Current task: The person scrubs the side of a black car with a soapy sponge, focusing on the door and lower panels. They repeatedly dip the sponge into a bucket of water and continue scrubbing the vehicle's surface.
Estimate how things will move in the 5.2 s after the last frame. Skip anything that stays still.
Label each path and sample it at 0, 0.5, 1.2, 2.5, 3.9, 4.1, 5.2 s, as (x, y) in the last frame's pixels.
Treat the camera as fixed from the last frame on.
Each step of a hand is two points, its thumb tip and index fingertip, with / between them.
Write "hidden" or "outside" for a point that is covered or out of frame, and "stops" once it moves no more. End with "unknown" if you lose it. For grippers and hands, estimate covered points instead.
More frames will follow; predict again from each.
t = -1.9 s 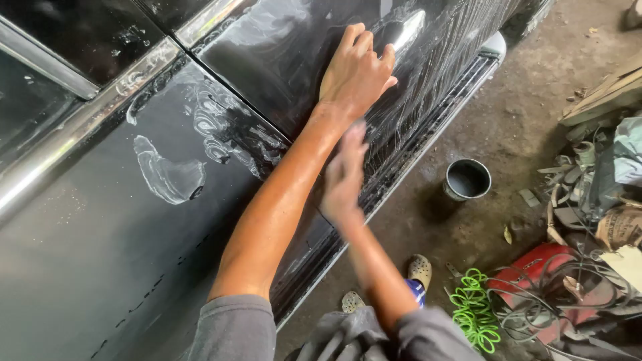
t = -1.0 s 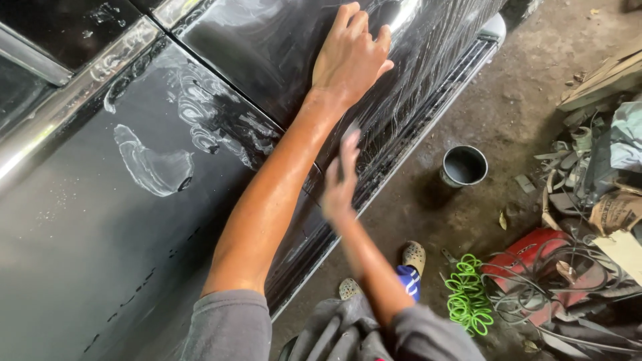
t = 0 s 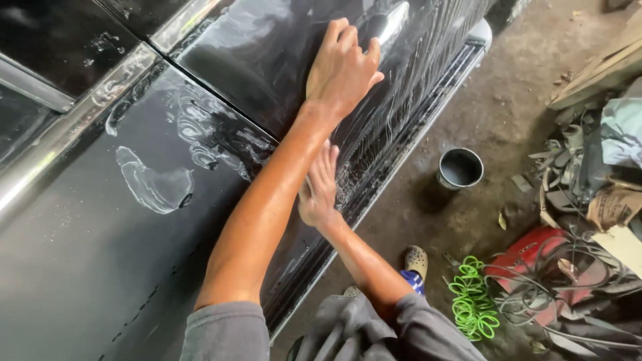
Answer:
small gray-green sandpaper sheet: (336, 149) (344, 127) (369, 112) (390, 75) (431, 71) (433, 37) (431, 1)
left hand: (381, 80)/(373, 40) (379, 77)/(371, 36) (374, 75)/(372, 42) (388, 66)/(381, 25) (388, 67)/(381, 32) stops
right hand: (305, 171)/(312, 144) (327, 149)/(342, 120) (361, 107)/(369, 84) (373, 106)/(393, 71) (444, 68)/(441, 59) (437, 39)/(430, 20) (436, 46)/outside

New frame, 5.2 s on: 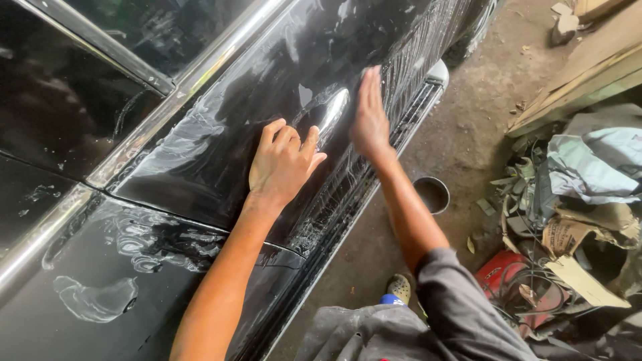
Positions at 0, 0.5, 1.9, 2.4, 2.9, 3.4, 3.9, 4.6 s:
small gray-green sandpaper sheet: (368, 80) (377, 75) (342, 121) (386, 100) (268, 90) (266, 83) (234, 49) (251, 37)
left hand: (323, 157)/(314, 129) (325, 155)/(316, 128) (276, 171)/(226, 137) (296, 178)/(263, 136) (260, 183)/(226, 147) (246, 178)/(225, 155) (235, 177)/(221, 162) (240, 170)/(230, 168)
right hand: (378, 117)/(372, 65) (372, 117)/(381, 65) (344, 162)/(339, 116) (380, 118)/(403, 65) (284, 132)/(233, 86) (280, 93)/(272, 84) (234, 65)/(204, 58) (266, 50)/(249, 43)

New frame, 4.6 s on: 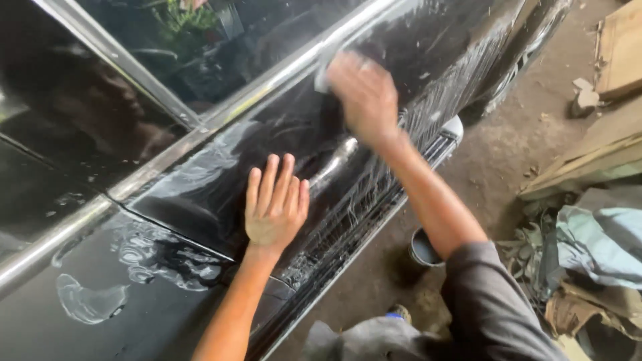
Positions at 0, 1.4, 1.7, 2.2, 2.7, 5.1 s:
small gray-green sandpaper sheet: (331, 74) (403, 127) (404, 121) (425, 101) (398, 121) hidden
left hand: (303, 180)/(294, 177) (358, 161)/(366, 122) (361, 163)/(368, 118) (368, 164)/(369, 112) (363, 149)/(365, 113) (374, 133)/(357, 102)
right hand: (341, 86)/(327, 79) (397, 162)/(401, 123) (390, 152)/(407, 119) (407, 127)/(427, 97) (392, 133)/(383, 125) unknown

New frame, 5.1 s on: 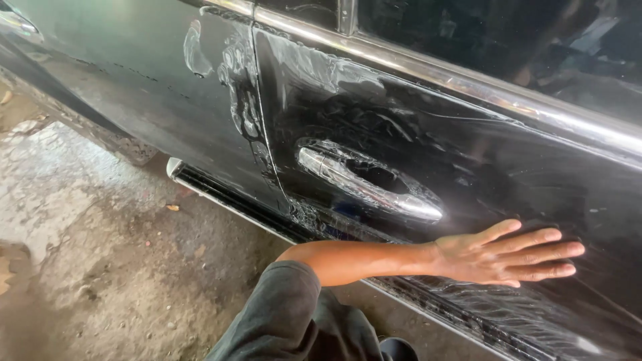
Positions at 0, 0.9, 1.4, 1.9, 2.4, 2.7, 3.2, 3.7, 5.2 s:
small gray-green sandpaper sheet: hidden outside outside (545, 359) outside (525, 345) outside outside (508, 352)
left hand: (517, 297)/(560, 272) (469, 304)/(509, 307) (472, 314)/(510, 320) (471, 310)/(510, 316) (467, 306)/(503, 311) (467, 304)/(502, 310) (468, 308)/(505, 314) (465, 306)/(501, 312) (405, 298)/(438, 289)

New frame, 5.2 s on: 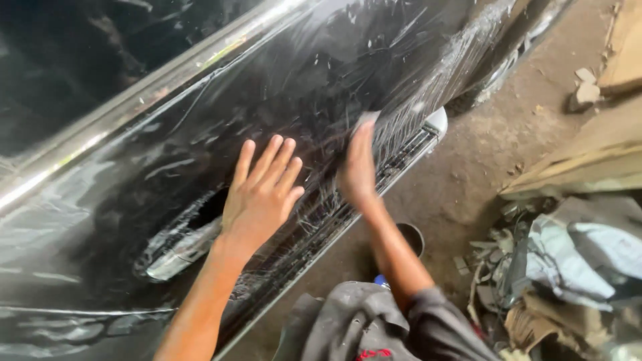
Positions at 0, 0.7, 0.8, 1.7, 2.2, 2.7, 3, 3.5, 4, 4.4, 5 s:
small gray-green sandpaper sheet: (366, 122) (322, 147) (322, 147) (350, 110) (370, 94) (364, 110) (376, 100) (385, 96) (377, 115) (386, 98) (430, 31)
left hand: (299, 187)/(294, 158) (277, 178)/(287, 152) (275, 178)/(286, 151) (270, 191)/(278, 166) (275, 192)/(285, 166) (277, 187)/(287, 158) (288, 191)/(290, 159) (295, 174)/(290, 158) (297, 158)/(291, 153) (313, 145)/(309, 131) (349, 120)/(348, 106)
right hand: (350, 154)/(369, 118) (326, 153)/(339, 127) (323, 164)/(333, 134) (330, 139)/(344, 112) (342, 122)/(355, 104) (336, 150)/(360, 116) (347, 135)/(373, 100) (360, 124)/(375, 99) (388, 101)/(374, 122) (393, 82)/(380, 99) (385, 91)/(393, 65)

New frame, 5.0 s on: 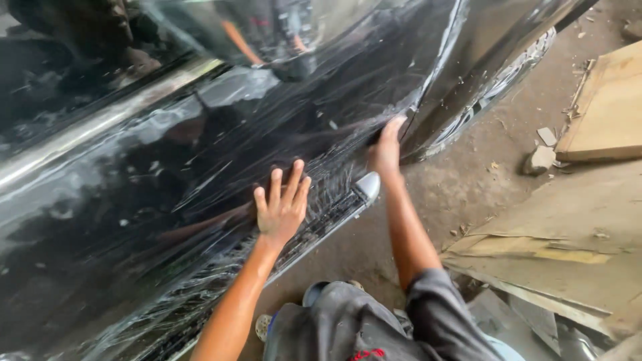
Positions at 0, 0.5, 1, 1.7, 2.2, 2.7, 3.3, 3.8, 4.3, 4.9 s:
small gray-green sandpaper sheet: (398, 121) (415, 123) (417, 122) (437, 98) (383, 151) (419, 130) (373, 158) (349, 179) (403, 143) (400, 145)
left hand: (305, 185)/(305, 172) (312, 191)/(310, 183) (311, 192)/(308, 185) (313, 199)/(310, 192) (308, 203)/(304, 197) (302, 209)/(298, 198) (294, 205)/(286, 190) (291, 212)/(284, 203) (286, 201)/(280, 200) (289, 201)/(282, 197)
right hand: (341, 173)/(354, 147) (403, 134)/(392, 133) (395, 148)/(419, 116) (410, 139)/(436, 105) (373, 163)/(392, 141) (392, 149)/(415, 122) (358, 178)/(375, 167) (362, 168)/(351, 149) (410, 144)/(382, 160) (388, 152)/(392, 138)

